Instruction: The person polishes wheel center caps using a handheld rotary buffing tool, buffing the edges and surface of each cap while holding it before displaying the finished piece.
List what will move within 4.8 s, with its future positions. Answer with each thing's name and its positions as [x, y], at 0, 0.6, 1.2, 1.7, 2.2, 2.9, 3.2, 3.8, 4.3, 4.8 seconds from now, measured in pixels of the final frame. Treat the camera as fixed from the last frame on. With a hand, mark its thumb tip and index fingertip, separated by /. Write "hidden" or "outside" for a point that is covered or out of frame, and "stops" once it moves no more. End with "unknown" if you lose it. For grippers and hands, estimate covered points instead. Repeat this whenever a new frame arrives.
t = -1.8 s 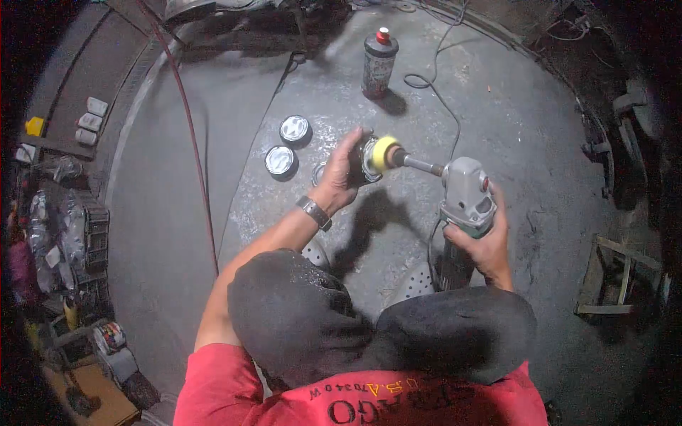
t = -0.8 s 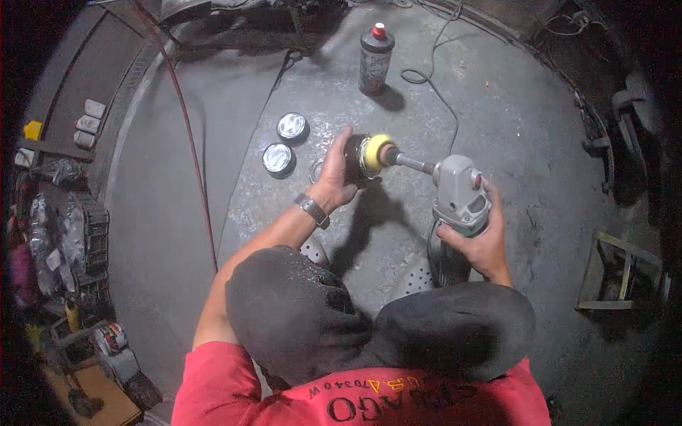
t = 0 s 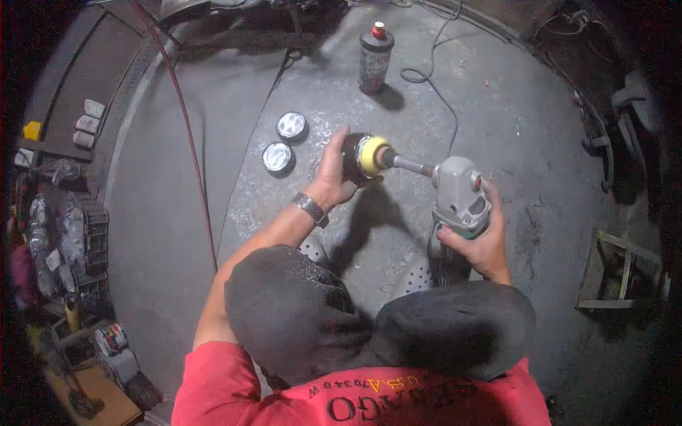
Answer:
right hand: [441, 232]/[474, 181] [441, 232]/[473, 181] [442, 236]/[474, 181] [436, 249]/[467, 186] [442, 243]/[471, 183] stops

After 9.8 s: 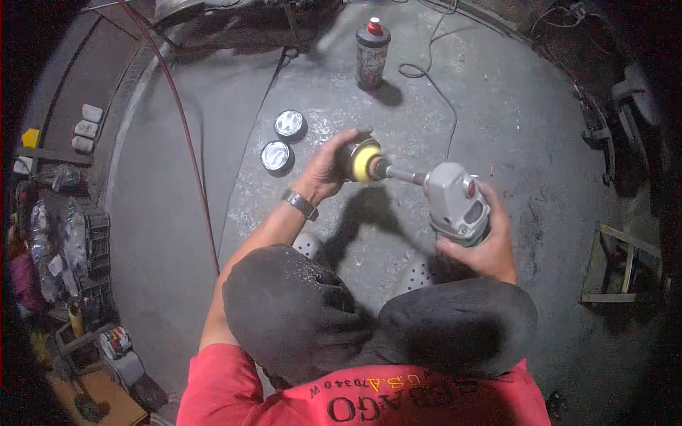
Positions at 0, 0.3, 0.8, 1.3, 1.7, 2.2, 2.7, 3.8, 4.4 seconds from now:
left hand: [354, 129]/[368, 132] [349, 132]/[367, 134] [348, 125]/[362, 130] [339, 128]/[358, 133] [337, 126]/[358, 131] [350, 129]/[365, 132] [347, 133]/[365, 135] [354, 129]/[368, 131] [345, 129]/[364, 133]

